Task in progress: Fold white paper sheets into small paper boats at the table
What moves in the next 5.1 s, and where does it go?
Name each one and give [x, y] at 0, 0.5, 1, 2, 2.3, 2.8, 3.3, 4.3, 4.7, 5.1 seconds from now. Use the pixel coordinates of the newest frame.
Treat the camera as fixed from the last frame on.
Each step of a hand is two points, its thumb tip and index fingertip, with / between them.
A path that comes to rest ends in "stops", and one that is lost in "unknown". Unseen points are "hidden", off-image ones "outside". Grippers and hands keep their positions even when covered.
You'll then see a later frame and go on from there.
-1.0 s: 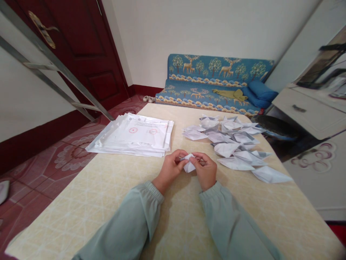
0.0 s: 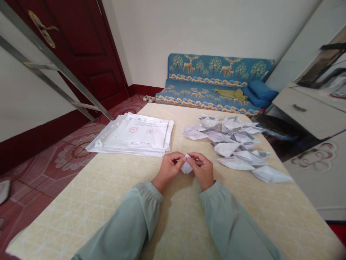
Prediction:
small folded white paper: [187, 165] [187, 168] [188, 166] [186, 167] [187, 166] [189, 165] [188, 162] [191, 162] stops
left hand: [188, 158]/[188, 163] [188, 161]/[189, 165] [190, 159]/[188, 160] [187, 157]/[184, 154] [187, 155]/[183, 164] [188, 156]/[187, 162] [194, 164]/[188, 163] [194, 166]/[189, 166] [191, 163]/[186, 172] [191, 163]/[183, 172]
right hand: [188, 158]/[188, 155] [187, 161]/[188, 162] [191, 159]/[192, 163] [189, 160]/[190, 164] [191, 158]/[191, 162] [193, 157]/[193, 161] stops

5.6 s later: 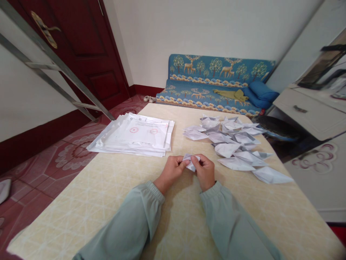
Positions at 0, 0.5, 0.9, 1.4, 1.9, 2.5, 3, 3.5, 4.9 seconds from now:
left hand: [191, 161]/[187, 169] [192, 161]/[187, 170] [192, 161]/[186, 169] [192, 160]/[186, 169] [191, 160]/[186, 169] [191, 160]/[186, 169] [191, 160]/[187, 168] [191, 160]/[187, 168] [185, 153]/[180, 163]
right hand: [192, 157]/[190, 161] [192, 156]/[192, 165] [192, 156]/[191, 165] [192, 156]/[191, 164] [192, 156]/[191, 164] [192, 156]/[191, 164] [191, 156]/[191, 164] [191, 156]/[190, 164] [189, 159]/[191, 169]

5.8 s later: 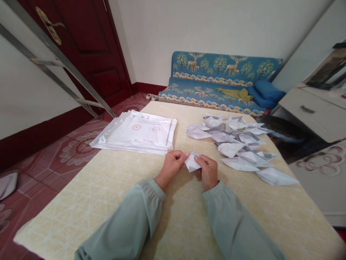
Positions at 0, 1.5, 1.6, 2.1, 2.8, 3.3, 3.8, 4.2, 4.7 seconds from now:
left hand: [190, 153]/[183, 166] [196, 165]/[190, 168] [196, 165]/[191, 168] stops
right hand: [195, 157]/[199, 168] [198, 154]/[199, 164] [198, 154]/[199, 164] [198, 154]/[198, 163] stops

